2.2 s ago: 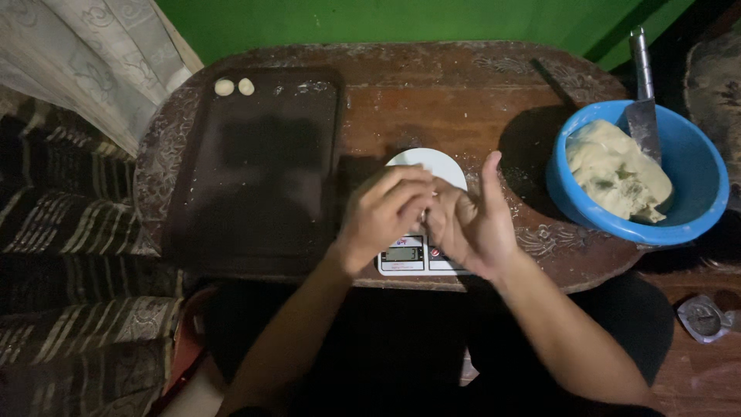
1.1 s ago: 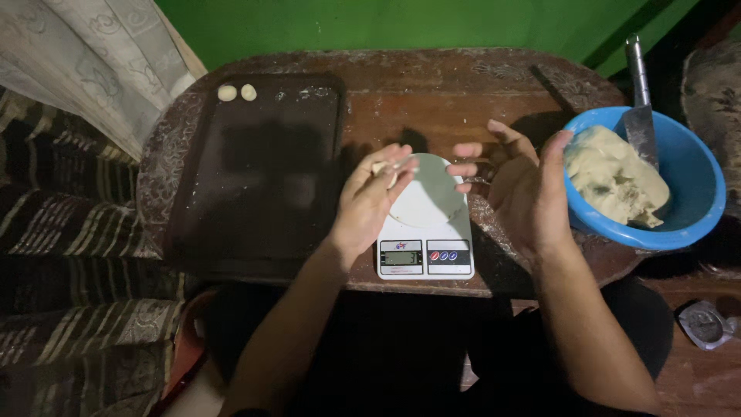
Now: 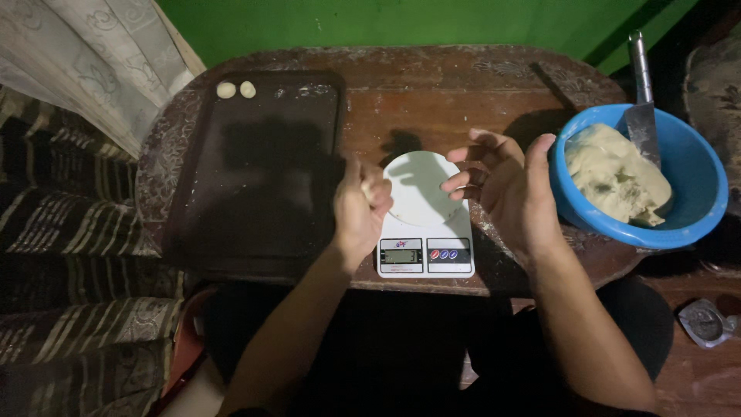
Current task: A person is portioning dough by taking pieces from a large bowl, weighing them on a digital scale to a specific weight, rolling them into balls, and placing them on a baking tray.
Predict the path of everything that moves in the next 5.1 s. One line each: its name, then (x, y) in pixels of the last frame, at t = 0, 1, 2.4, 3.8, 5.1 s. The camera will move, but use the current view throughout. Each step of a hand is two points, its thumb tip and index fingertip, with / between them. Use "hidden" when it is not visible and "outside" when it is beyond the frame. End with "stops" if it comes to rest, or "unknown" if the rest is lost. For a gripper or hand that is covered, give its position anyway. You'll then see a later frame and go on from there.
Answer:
small round dough ball: (367, 189) (387, 186) (474, 222) hidden hidden
left hand: (354, 162)/(371, 183) (381, 167)/(394, 160) (453, 231)/(500, 134) (405, 232)/(409, 218) (362, 176)/(376, 202)
right hand: (558, 146)/(470, 139) (544, 151)/(477, 136) (508, 212)/(473, 170) (561, 137)/(511, 179) (480, 236)/(491, 200)

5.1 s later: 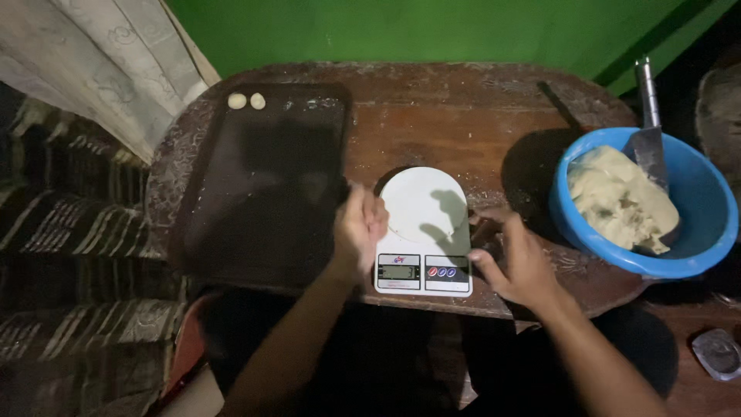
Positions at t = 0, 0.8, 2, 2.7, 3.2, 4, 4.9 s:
left hand: (359, 193)/(372, 219) (287, 99)/(281, 85) (310, 141)/(297, 118) (354, 190)/(358, 158) (349, 188)/(351, 159) (482, 226)/(502, 187) (639, 275)/(625, 216)
right hand: (475, 258)/(487, 221) (439, 301)/(440, 258) (434, 307)/(446, 286) (630, 216)/(653, 183) (628, 236)/(612, 217) (607, 233)/(616, 211) (645, 236)/(644, 221)

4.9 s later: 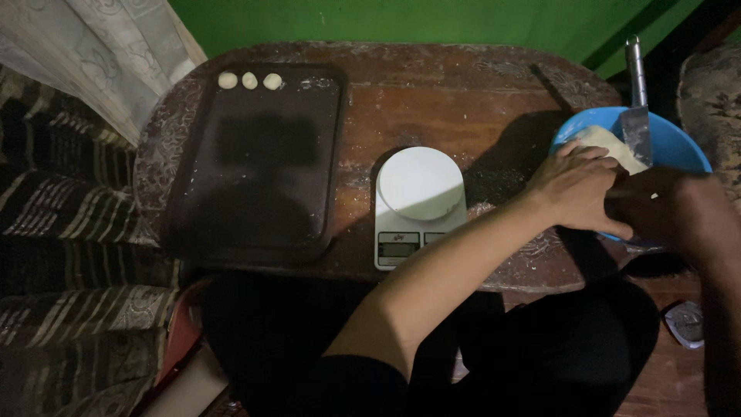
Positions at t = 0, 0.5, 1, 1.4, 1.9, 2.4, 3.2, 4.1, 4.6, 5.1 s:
pale lump of dough: hidden hidden (699, 117) (528, 139) (531, 170) (529, 162) (532, 175) (522, 172) (486, 192) (448, 182)
left hand: (634, 248)/(620, 194) (645, 249)/(621, 185) (516, 218)/(510, 202) (445, 273)/(449, 261) (443, 260)/(437, 221) (405, 225)/(402, 197) (415, 238)/(416, 209) (412, 231)/(413, 206) (468, 205)/(471, 187) (436, 197)/(440, 178)
right hand: (636, 214)/(635, 200) (695, 178)/(686, 169) (702, 89)/(716, 82) (534, 142)/(535, 130) (537, 163)/(536, 140) (538, 158)/(539, 147) (539, 171)/(537, 143) (536, 164)/(530, 158) (461, 206)/(505, 159) (455, 211)/(468, 180)

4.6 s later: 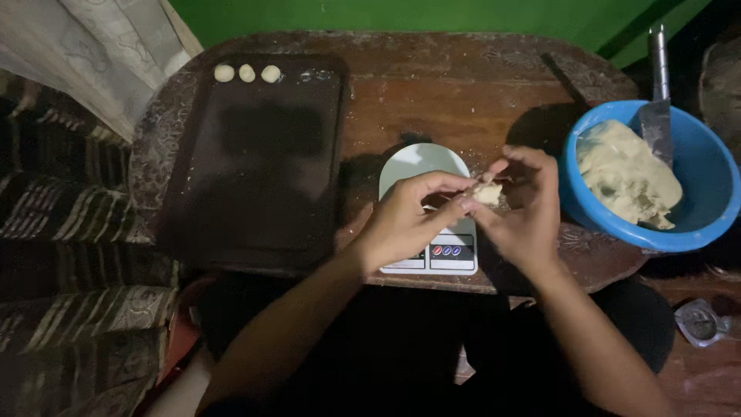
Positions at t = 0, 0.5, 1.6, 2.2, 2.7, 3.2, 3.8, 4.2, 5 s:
pale lump of dough: (487, 193) (448, 182) (424, 177) (418, 171) stops
tiny scrap of dough: hidden hidden hidden hidden hidden hidden hidden (643, 189) (511, 179)
left hand: (469, 208)/(472, 188) (435, 198)/(440, 177) (435, 191)/(431, 178) (318, 135)/(323, 127) (382, 162)/(379, 152) (397, 177)/(395, 163) (390, 173)/(389, 159) (385, 169)/(383, 155) (435, 207)/(440, 169)
right hand: (461, 207)/(509, 158) (455, 212)/(468, 180) (489, 191)/(492, 179) (602, 162)/(586, 172) (525, 169)/(532, 172) (643, 183)/(643, 164) (631, 220)/(600, 196) (621, 203)/(617, 185) (522, 191)/(572, 114)

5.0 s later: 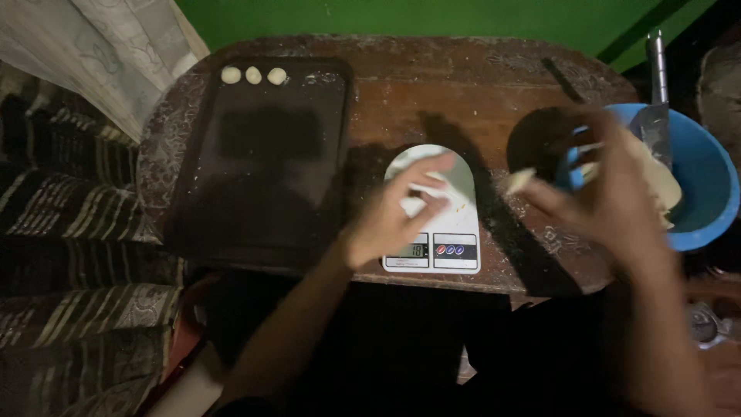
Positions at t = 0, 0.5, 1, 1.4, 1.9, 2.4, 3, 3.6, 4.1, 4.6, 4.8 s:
pale lump of dough: (428, 172) (428, 172) (428, 172) (428, 172) (428, 172) (428, 172) (401, 172) (376, 171) (385, 172) (395, 172) (396, 171)
tiny scrap of dough: (520, 181) (455, 202) (415, 164) hidden hidden hidden hidden hidden hidden hidden hidden
left hand: (445, 208)/(450, 171) (467, 217)/(471, 204) (425, 174)/(431, 152) (442, 191)/(437, 182) (333, 136)/(337, 120) (346, 150)/(345, 141) (432, 193)/(440, 174) (357, 141)/(379, 174) (369, 143)/(382, 185) (382, 147)/(404, 154) (360, 151)/(377, 191)
right hand: (530, 193)/(580, 118) (469, 207)/(508, 175) (536, 178)/(548, 162) (521, 185)/(529, 166) (553, 177)/(548, 170) (562, 170)/(556, 185) (603, 160)/(613, 147) (628, 146)/(641, 130) (576, 161)/(592, 142) (556, 168)/(574, 144) (551, 170)/(567, 146)

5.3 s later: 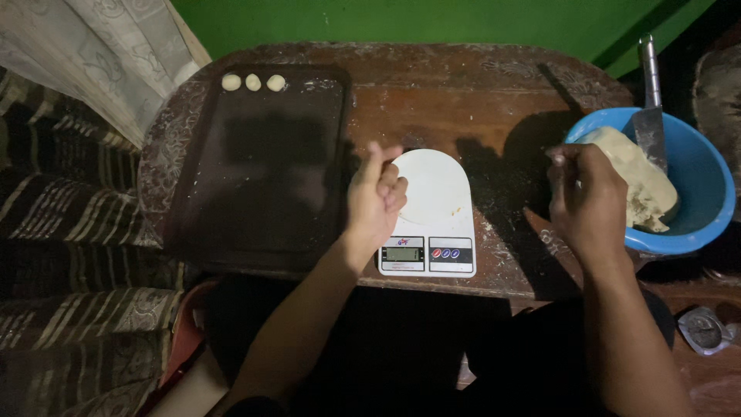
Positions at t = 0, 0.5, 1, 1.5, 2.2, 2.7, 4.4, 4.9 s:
pale lump of dough: (392, 169) (397, 165) (405, 179) (413, 193) (465, 236) (453, 223) hidden hidden
left hand: (373, 156)/(399, 159) (387, 154)/(407, 148) (373, 153)/(379, 175) (413, 169)/(411, 137) (443, 235)/(497, 174) (421, 233)/(487, 164) (481, 266)/(490, 183) (421, 242)/(397, 164)
right hand: (562, 169)/(555, 161) (596, 151)/(600, 174) (596, 166)/(603, 151) (514, 180)/(538, 144) (496, 180)/(453, 146) (498, 189)/(458, 146) (490, 180)/(444, 146) (522, 141)/(491, 180)

